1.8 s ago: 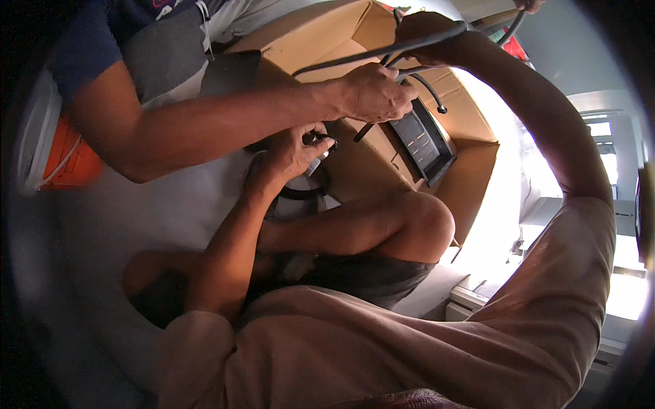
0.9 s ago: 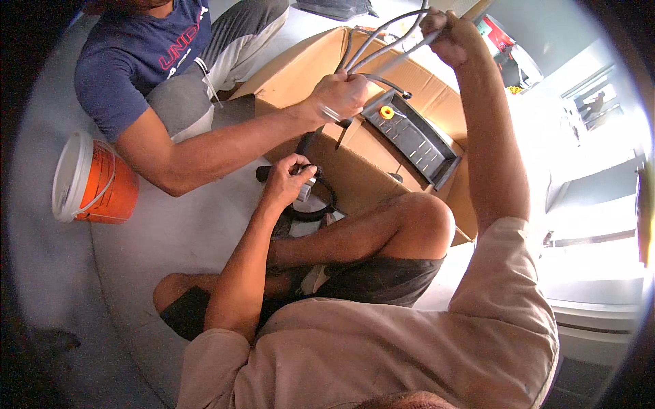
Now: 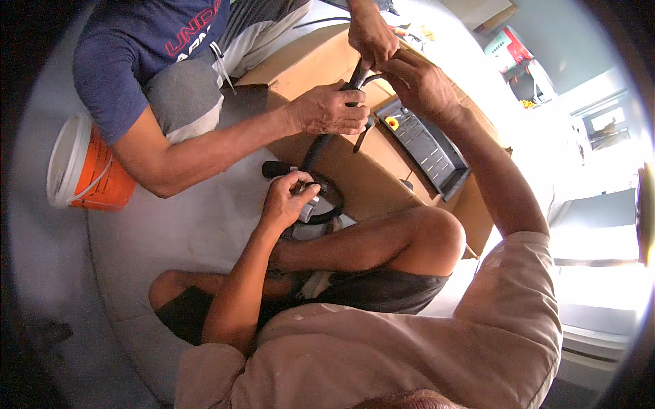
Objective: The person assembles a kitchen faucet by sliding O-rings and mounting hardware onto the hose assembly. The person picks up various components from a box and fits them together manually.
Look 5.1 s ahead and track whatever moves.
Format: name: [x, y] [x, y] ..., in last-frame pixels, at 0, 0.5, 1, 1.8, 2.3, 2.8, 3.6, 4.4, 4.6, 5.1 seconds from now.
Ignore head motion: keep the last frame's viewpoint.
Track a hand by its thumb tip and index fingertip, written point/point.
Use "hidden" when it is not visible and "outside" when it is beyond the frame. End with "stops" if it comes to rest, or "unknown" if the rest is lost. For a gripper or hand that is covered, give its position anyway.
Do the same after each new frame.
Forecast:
threaded metal tube: [309, 206] [321, 197] [318, 187] [309, 202] [309, 203] [316, 203] [328, 208] [329, 210] [322, 210] [302, 202]
black mounting ring: [311, 189] [333, 187] [351, 164] [337, 204] [323, 207] [321, 204] [327, 207] [330, 212] [334, 213] [334, 222]
grey plastic mounting nut: [305, 215] [305, 212] [310, 209] [292, 236] [297, 239] [303, 238] [300, 240] [303, 244] [302, 244] [290, 242]
left hand: [318, 189]/[313, 185] [311, 178]/[318, 183] [302, 170]/[322, 176] [311, 213]/[299, 183] [311, 211]/[302, 184] [311, 207]/[307, 186] [314, 216]/[311, 204] [312, 213]/[311, 199] [306, 213]/[307, 192] [281, 204]/[291, 196]
right hand: [388, 78]/[383, 71] [345, 199]/[331, 177] [346, 185]/[340, 153] [357, 203]/[329, 182] [319, 230]/[323, 192] [314, 226]/[325, 190] [321, 230]/[335, 197] [321, 234]/[335, 193] [324, 233]/[333, 195] [336, 231]/[326, 215]

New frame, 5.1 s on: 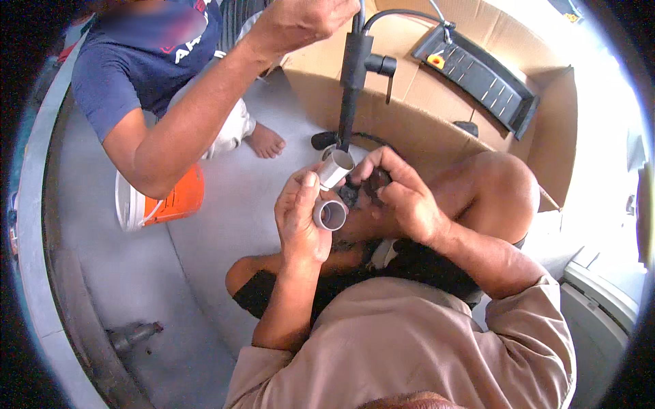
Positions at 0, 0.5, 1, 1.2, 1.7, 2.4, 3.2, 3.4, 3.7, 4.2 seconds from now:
threaded metal tube: [335, 169] [351, 179] [362, 165] [355, 169] [358, 178] [354, 184] [360, 175] [360, 175] [356, 173] [359, 159]
black mounting ring: [377, 184] [380, 185] [391, 178] [388, 176] [390, 180] [385, 178] [386, 186] [384, 188] [385, 185] [396, 176]
grey plastic mounting nut: [330, 215] [340, 222] [319, 192] [324, 191] [320, 179] [330, 172] [334, 172] [334, 174] [325, 173] [305, 179]
left hand: [307, 176]/[324, 165] [322, 180]/[340, 169] [294, 166]/[324, 162] [306, 171]/[322, 162] [315, 177]/[314, 153] [320, 175]/[319, 148] [330, 180]/[309, 151] [332, 182]/[303, 152] [325, 183]/[292, 152] [326, 189]/[275, 153]
right hand: [381, 194]/[364, 177] [353, 201]/[351, 171] [362, 188]/[365, 164] [363, 185]/[364, 162] [364, 188]/[365, 169] [358, 189]/[362, 174] [359, 178]/[357, 171] [357, 180]/[352, 169] [358, 180]/[353, 169] [376, 165]/[367, 149]

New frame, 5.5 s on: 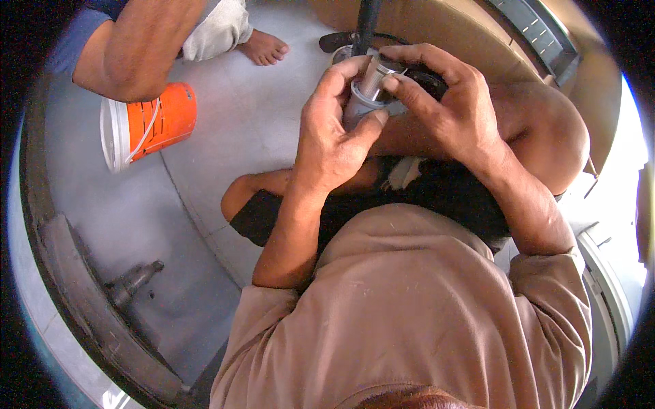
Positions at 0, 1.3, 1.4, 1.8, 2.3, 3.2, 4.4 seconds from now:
threaded metal tube: [376, 79] [341, 59] [340, 59] [329, 54] [352, 58] [361, 66] [368, 70]
black mounting ring: [422, 86] [412, 93] [411, 92] [419, 78] [405, 58] [388, 67] [376, 72]
grey plastic mounting nut: [362, 105] [379, 85] [378, 86] [351, 104] [358, 122] [359, 127] [360, 130]
left hand: [383, 114]/[369, 63] [336, 61]/[328, 34] [331, 60]/[326, 34] [310, 54]/[314, 35] [339, 63]/[333, 40] [362, 75]/[338, 48] [354, 70]/[354, 50]
right hand: [390, 83]/[393, 57] [374, 109]/[394, 74] [371, 112]/[390, 73] [409, 64]/[392, 62] [427, 41]/[389, 32] [390, 84]/[381, 39] [375, 94]/[387, 51]

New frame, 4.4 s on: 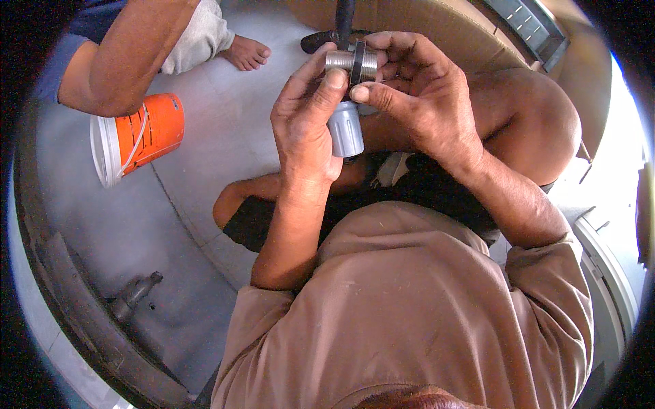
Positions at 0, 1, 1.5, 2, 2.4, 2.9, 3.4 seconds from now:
threaded metal tube: [350, 66] [342, 63] [329, 49] [317, 56] [328, 58] [314, 57] [321, 58]
black mounting ring: [357, 67] [337, 64] [327, 52] [319, 57] [330, 57] [319, 57] [327, 58]
grey plastic mounting nut: [345, 129] [342, 124] [348, 95] [375, 64] stops
left hand: [334, 68]/[334, 47] [319, 70]/[343, 56] [308, 59]/[328, 52] [293, 66]/[312, 45] [303, 69]/[314, 41] [294, 67]/[301, 44] [295, 69]/[304, 41]
right hand: [357, 90]/[368, 46] [359, 85]/[363, 46] [351, 120]/[362, 83] [389, 82]/[382, 45] [393, 76]/[386, 45] [389, 84]/[393, 51] [389, 79]/[390, 49]

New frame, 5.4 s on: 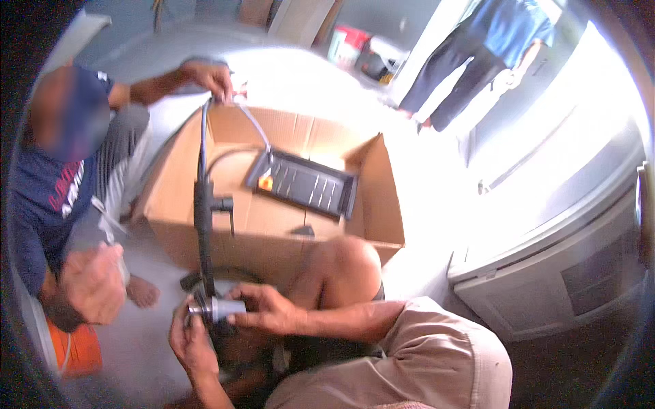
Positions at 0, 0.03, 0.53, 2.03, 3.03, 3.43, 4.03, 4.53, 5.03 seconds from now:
threaded metal tube: [202, 309] [207, 305] [214, 303] [220, 313] [219, 313] [218, 319] [224, 321] [222, 319] [215, 319]
black mounting ring: [208, 310] [213, 306] [220, 303] [224, 313] [224, 312] [225, 317] [221, 322] [219, 319] [210, 321]
grey plastic mounting nut: [229, 310] [234, 306] [242, 304] [247, 307] stops
left hand: [196, 311]/[191, 296] [200, 310]/[195, 295] [207, 315]/[200, 308] [212, 320]/[208, 310] [211, 320]/[211, 311] [222, 324]/[216, 321] [199, 322]/[202, 308] [205, 316]/[215, 312] [192, 321]/[208, 313]
right hand: [232, 319]/[226, 302] [235, 317]/[230, 302] [250, 320]/[242, 296] [252, 322]/[244, 299] [251, 323]/[245, 301] [252, 322]/[246, 302] [251, 322]/[246, 305] [251, 328]/[246, 305] [254, 322]/[251, 302]

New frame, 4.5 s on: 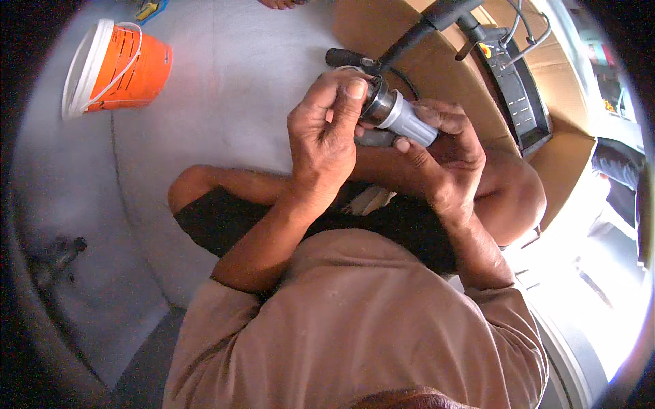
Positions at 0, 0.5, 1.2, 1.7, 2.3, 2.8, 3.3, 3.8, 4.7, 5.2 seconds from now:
threaded metal tube: [376, 103] [361, 96] [377, 106] [355, 114] [350, 114] [363, 109] [367, 109] [356, 101] [365, 108] [356, 112]
black mounting ring: [372, 100] [353, 93] [370, 101] [348, 111] [342, 110] [354, 105] [358, 106] [346, 99] [355, 103] [346, 106]
grey plastic mounting nut: [409, 122] [405, 120] [410, 121] [385, 126] [380, 130] [393, 125] [398, 125] [395, 121] [393, 123] [383, 130]
left hand: [359, 82]/[370, 89] [328, 76]/[356, 83] [360, 85]/[368, 94] [335, 88]/[349, 95] [323, 88]/[347, 92] [334, 83]/[360, 84] [343, 88]/[363, 87] [322, 82]/[351, 79] [341, 86]/[359, 87] [332, 85]/[352, 87]
right hand: [401, 144]/[419, 115] [404, 138]/[417, 115] [413, 130]/[417, 112] [395, 131]/[395, 118] [386, 132]/[389, 125] [386, 145]/[404, 120] [404, 130]/[407, 123] [390, 141]/[410, 115] [392, 136]/[399, 116] [399, 124]/[387, 130]

